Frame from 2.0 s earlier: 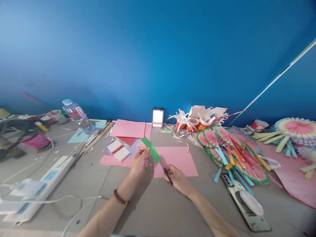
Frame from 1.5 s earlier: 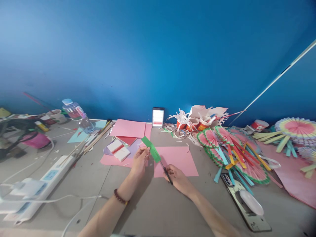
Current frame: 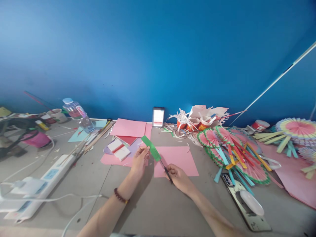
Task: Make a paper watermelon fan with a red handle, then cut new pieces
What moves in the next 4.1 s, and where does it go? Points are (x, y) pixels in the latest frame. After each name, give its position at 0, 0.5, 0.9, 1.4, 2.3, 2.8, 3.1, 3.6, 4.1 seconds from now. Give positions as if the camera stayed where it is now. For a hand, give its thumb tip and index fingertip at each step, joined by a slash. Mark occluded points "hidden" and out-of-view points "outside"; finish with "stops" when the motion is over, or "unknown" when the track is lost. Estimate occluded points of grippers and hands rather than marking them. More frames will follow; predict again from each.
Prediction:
left hand: (149, 148)/(146, 149) (149, 148)/(146, 149) (149, 148)/(146, 149) (149, 148)/(146, 149) (150, 148)/(150, 152) (153, 150)/(152, 154) (153, 150)/(152, 154) (153, 150)/(152, 155) (156, 151)/(154, 156)

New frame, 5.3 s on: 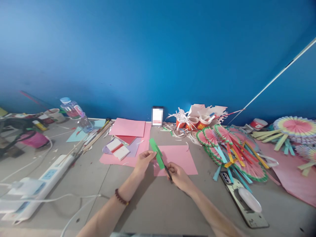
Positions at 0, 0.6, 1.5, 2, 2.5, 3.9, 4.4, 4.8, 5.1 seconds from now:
left hand: (157, 152)/(155, 157) (158, 153)/(156, 158) (159, 155)/(157, 159) (160, 155)/(157, 159) (160, 155)/(158, 159) (162, 157)/(160, 162) (163, 158)/(160, 162) (164, 160)/(162, 163) (157, 152)/(155, 156)

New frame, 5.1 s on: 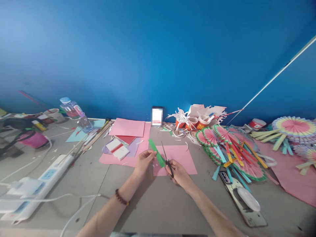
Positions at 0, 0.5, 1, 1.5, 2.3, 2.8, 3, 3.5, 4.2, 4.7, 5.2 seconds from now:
green paper strip: (157, 153) (153, 149) (154, 148) (150, 146) stops
black-handled scissors: (168, 163) (167, 164) (173, 158) (166, 169) stops
left hand: (157, 152)/(155, 156) (153, 150)/(152, 151) (151, 148)/(149, 146) (148, 147)/(145, 144) (150, 148)/(148, 146) stops
right hand: (165, 165)/(167, 167) (164, 165)/(166, 169) (176, 159)/(167, 165) (163, 170)/(165, 172) stops

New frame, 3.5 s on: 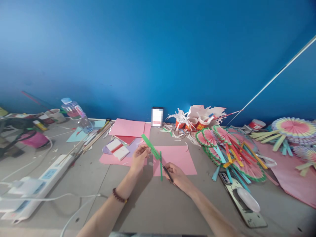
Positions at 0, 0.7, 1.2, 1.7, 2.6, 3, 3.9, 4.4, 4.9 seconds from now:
left hand: (150, 148)/(148, 147) (150, 148)/(148, 147) (150, 148)/(148, 147) (150, 148)/(148, 147) (150, 148)/(147, 147) (150, 148)/(147, 147) (153, 151)/(150, 148) (155, 153)/(152, 150) (156, 153)/(152, 150)

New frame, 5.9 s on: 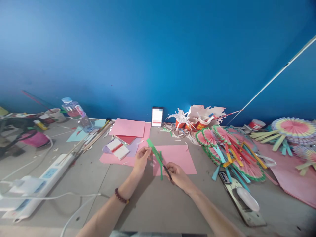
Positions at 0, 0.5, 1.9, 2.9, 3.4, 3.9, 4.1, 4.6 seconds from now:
green paper strip: (154, 151) (156, 152) (157, 153) (155, 154) (159, 156) (159, 156) (159, 156) (151, 160)
black-handled scissors: (165, 168) (166, 168) (166, 168) (165, 168) (166, 169) (166, 169) (166, 169) (169, 161)
left hand: (152, 148)/(151, 153) (155, 150)/(154, 155) (157, 152)/(156, 157) (154, 149)/(152, 154) (158, 153)/(156, 157) (158, 153)/(156, 157) (158, 153)/(156, 157) (149, 149)/(149, 154)

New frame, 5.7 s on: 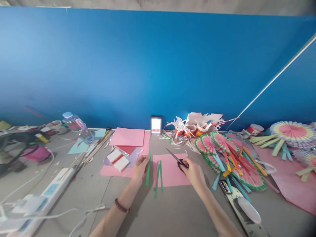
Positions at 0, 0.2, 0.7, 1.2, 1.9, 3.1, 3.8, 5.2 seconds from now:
green paper strip: (149, 169) (152, 160) (156, 148) stops
black-handled scissors: (179, 160) (175, 157) (170, 149) stops
thin green paper strip: (161, 176) (161, 176) (161, 176) (161, 176) (164, 170) (162, 161) (156, 160) (156, 160)
thin green paper strip: (157, 181) (157, 181) (157, 181) (157, 181) (146, 169) (142, 157) hidden (144, 163)
white tape roll: (179, 140) (179, 140) (179, 140) (179, 140) (179, 140) (179, 140) (179, 138) (172, 171)
left hand: (150, 156)/(149, 159) (150, 150)/(148, 153) (153, 149)/(149, 145) (160, 173)/(160, 164) (148, 159)/(147, 151) (153, 163)/(155, 165) (147, 162)/(151, 160) (160, 179)/(163, 181)
right hand: (181, 165)/(182, 164) (177, 160)/(178, 159) (172, 153)/(173, 154) (162, 164)/(159, 159) (168, 159)/(166, 155) (174, 156)/(172, 156) (182, 142)/(179, 142) (171, 179)/(168, 173)

